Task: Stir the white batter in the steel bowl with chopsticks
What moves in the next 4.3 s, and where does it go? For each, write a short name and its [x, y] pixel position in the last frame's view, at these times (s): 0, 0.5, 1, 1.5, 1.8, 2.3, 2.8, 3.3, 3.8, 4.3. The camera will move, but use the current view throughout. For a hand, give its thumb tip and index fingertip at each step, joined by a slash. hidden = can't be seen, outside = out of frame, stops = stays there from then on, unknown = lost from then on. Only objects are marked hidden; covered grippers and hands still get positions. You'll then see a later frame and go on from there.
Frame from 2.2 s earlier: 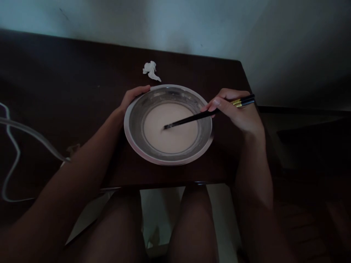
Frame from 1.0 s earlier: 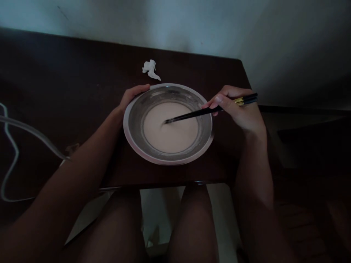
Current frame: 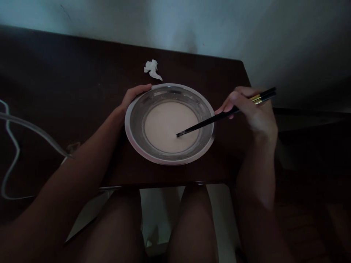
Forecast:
pair of black chopsticks with gold bands: [226, 114] [213, 112] [223, 106] [233, 109] [228, 105] [230, 110] [217, 115] [214, 108] [230, 107] [225, 112]
right hand: [222, 92]/[222, 110] [218, 95]/[219, 110] [226, 88]/[223, 106] [229, 86]/[227, 106] [228, 86]/[225, 105] [226, 88]/[224, 108] [220, 95]/[220, 112] [219, 93]/[219, 108] [227, 88]/[224, 106] [224, 92]/[223, 109]

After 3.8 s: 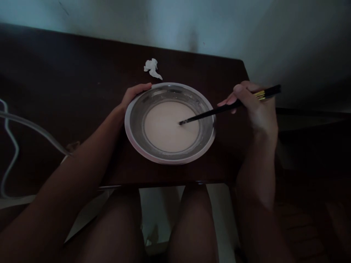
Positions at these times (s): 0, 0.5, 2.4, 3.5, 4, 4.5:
pair of black chopsticks with gold bands: [230, 107] [225, 111] [227, 111] [233, 108] [220, 114] [211, 110]
right hand: [227, 87]/[224, 106] [223, 91]/[222, 109] [225, 88]/[223, 108] [231, 86]/[226, 106] [220, 95]/[220, 111] [215, 98]/[216, 109]

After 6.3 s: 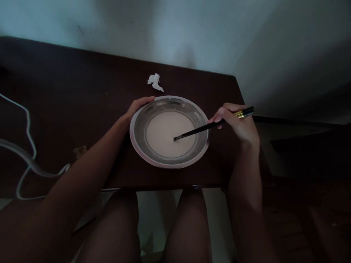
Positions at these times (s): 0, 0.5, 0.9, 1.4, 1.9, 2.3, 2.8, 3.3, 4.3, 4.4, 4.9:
pair of black chopsticks with gold bands: [214, 124] [203, 122] [204, 120] [219, 118] [216, 124] [214, 126] [204, 124] [217, 120] [208, 124] [211, 119] [225, 122]
left hand: [153, 98]/[160, 101] [154, 98]/[160, 104] [154, 99]/[161, 104] [156, 98]/[161, 103] [157, 98]/[164, 101] [156, 98]/[162, 104] [156, 96]/[163, 103] [156, 98]/[165, 92] [156, 97]/[166, 95] stops
right hand: [215, 107]/[214, 122] [207, 113]/[209, 122] [208, 113]/[209, 121] [218, 103]/[217, 117] [214, 108]/[214, 122] [213, 110]/[214, 124] [209, 114]/[209, 123] [216, 105]/[216, 119] [210, 113]/[212, 124] [214, 108]/[214, 119] [222, 104]/[219, 119]

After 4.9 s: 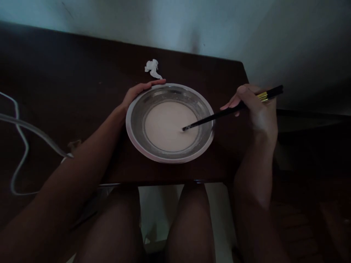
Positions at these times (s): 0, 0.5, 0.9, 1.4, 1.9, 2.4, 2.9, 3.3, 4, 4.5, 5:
pair of black chopsticks with gold bands: [233, 110] [215, 115] [212, 114] [213, 109] [232, 109] [217, 115] [214, 108] [218, 107] [212, 109] [229, 109] [215, 115]
right hand: [230, 86]/[226, 106] [216, 97]/[217, 113] [214, 98]/[215, 112] [216, 97]/[216, 109] [229, 86]/[225, 106] [218, 97]/[218, 112] [216, 94]/[217, 108] [219, 92]/[219, 107] [215, 95]/[216, 109] [225, 88]/[223, 106] [216, 99]/[218, 112]

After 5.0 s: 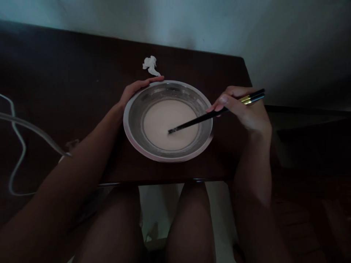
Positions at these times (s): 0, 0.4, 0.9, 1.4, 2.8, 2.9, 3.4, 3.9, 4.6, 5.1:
pair of black chopsticks with gold bands: [216, 113] [213, 111] [226, 105] [234, 110] [220, 105] [233, 108] [219, 114] [210, 108] [211, 114] [216, 106]
right hand: [218, 96]/[219, 110] [215, 99]/[217, 111] [226, 88]/[223, 104] [231, 85]/[228, 106] [221, 89]/[221, 105] [229, 85]/[225, 105] [218, 96]/[218, 112] [214, 97]/[215, 109] [214, 99]/[214, 112] [218, 92]/[217, 106]

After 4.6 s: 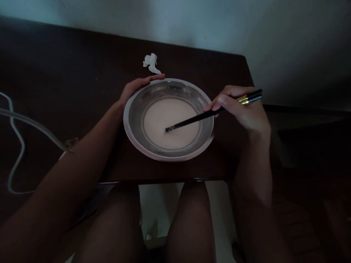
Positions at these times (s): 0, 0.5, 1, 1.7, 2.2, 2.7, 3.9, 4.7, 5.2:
pair of black chopsticks with gold bands: [214, 112] [219, 104] [234, 106] [234, 102] [229, 108] [211, 109] [207, 106] [211, 102] [234, 103]
right hand: [217, 97]/[217, 110] [221, 89]/[220, 104] [231, 81]/[227, 103] [234, 80]/[227, 100] [229, 82]/[225, 104] [216, 93]/[216, 108] [215, 91]/[215, 105] [224, 86]/[220, 104] [238, 73]/[231, 101]

